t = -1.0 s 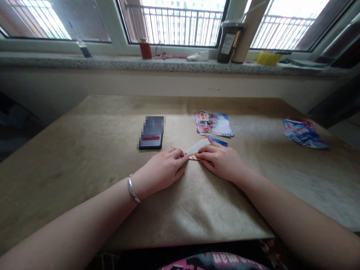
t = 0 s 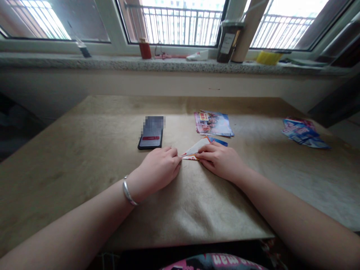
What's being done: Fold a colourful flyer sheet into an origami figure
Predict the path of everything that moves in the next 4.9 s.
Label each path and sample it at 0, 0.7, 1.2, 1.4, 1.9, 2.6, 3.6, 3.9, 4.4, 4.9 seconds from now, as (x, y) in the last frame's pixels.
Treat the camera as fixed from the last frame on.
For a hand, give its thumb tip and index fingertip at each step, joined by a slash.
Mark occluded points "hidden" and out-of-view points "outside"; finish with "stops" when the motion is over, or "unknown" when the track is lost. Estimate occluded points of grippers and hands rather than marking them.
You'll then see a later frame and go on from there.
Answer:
left hand: (180, 163)/(179, 164) (177, 161)/(177, 164) (188, 168)/(193, 159) (188, 167)/(194, 160) (187, 170)/(196, 161) (189, 170)/(196, 161) (188, 170)/(191, 164) stops
right hand: (201, 159)/(196, 159) (201, 160)/(196, 159) (199, 160)/(195, 159) (199, 159)/(195, 159) (199, 159)/(195, 158) (201, 160)/(196, 162) (202, 161)/(199, 163) (200, 161)/(198, 164) (208, 160)/(205, 164) (216, 160)/(213, 165)

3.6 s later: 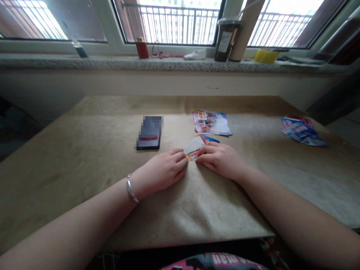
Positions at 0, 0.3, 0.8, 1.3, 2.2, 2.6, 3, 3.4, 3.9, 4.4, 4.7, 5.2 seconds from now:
left hand: (187, 171)/(190, 164) (186, 170)/(190, 165) (186, 170)/(190, 165) (186, 170)/(190, 165) (187, 170)/(194, 161) (188, 169)/(193, 161) (185, 165)/(185, 162) (183, 163)/(181, 163) (177, 163)/(177, 165) (175, 165)/(177, 164) (178, 166)/(183, 164) (170, 162)/(178, 166)
right hand: (201, 161)/(198, 163) (199, 160)/(197, 163) (207, 160)/(204, 164) (216, 160)/(212, 165) (203, 161)/(198, 161) (198, 160)/(195, 161) (199, 160)/(198, 163) (200, 160)/(198, 163) stops

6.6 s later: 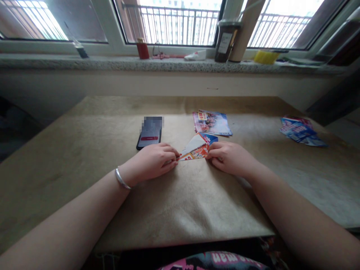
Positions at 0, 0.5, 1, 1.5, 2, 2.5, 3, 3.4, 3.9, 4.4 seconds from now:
colourful folded flyer sheet: (197, 147) (189, 149) (190, 150) (191, 150) (189, 152) (190, 152) (191, 153) (193, 154) (193, 155) (191, 153)
left hand: (177, 163)/(178, 164) (180, 164)/(183, 164) (180, 166)/(188, 157) (180, 167)/(189, 157) (183, 171)/(189, 161) (181, 170)/(189, 162) (179, 167)/(189, 162) (179, 167)/(189, 162) (183, 170)/(195, 164) (182, 164)/(185, 158)
right hand: (213, 158)/(208, 162) (205, 157)/(198, 161) (206, 155)/(202, 157) (211, 151)/(209, 152) (202, 154)/(200, 143) (200, 158)/(196, 142) (210, 144)/(204, 137) (209, 152)/(205, 142) (205, 168)/(199, 150) (204, 167)/(199, 146)

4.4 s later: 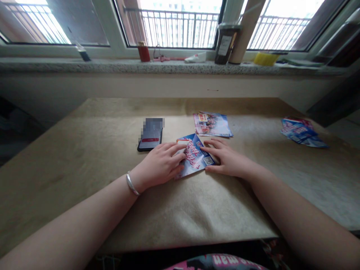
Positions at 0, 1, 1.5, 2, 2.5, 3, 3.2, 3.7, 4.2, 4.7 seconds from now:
left hand: (183, 166)/(186, 160) (183, 168)/(184, 152) (182, 173)/(191, 159) (180, 171)/(190, 166) (176, 159)/(181, 160) (182, 166)/(187, 160) (185, 170)/(190, 164) (182, 167)/(180, 168) (182, 167)/(185, 164) (183, 169)/(183, 170)
right hand: (205, 169)/(200, 148) (207, 165)/(203, 146) (207, 163)/(205, 137) (209, 159)/(205, 139) (209, 168)/(202, 146) (204, 169)/(198, 149) (203, 169)/(196, 153) (205, 169)/(200, 167) (204, 168)/(199, 162) (203, 168)/(198, 163)

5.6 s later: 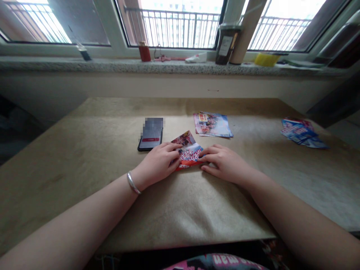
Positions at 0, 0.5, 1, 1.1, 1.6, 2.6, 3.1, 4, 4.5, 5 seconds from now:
left hand: (181, 160)/(178, 163) (178, 157)/(177, 158) (177, 155)/(174, 158) (177, 155)/(175, 157) (176, 155)/(175, 156) (178, 160)/(179, 159) (178, 160)/(178, 159) (180, 163)/(185, 157) (178, 164)/(184, 160) (187, 169)/(186, 165)
right hand: (203, 168)/(198, 164) (202, 165)/(195, 155) (200, 164)/(193, 161) (200, 163)/(192, 161) (200, 161)/(192, 160) (203, 159)/(195, 158) (203, 159)/(196, 158) (204, 158)/(203, 161) stops

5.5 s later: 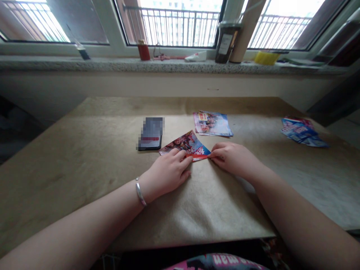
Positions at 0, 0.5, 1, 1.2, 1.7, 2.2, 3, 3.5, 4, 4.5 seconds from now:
right hand: (212, 157)/(209, 160) (212, 158)/(210, 161) (206, 161)/(202, 163) (206, 162)/(200, 162) (203, 162)/(200, 163) (206, 160)/(205, 164) (217, 156)/(214, 161) (222, 155)/(219, 160) (223, 155)/(219, 160) (217, 157)/(213, 160)

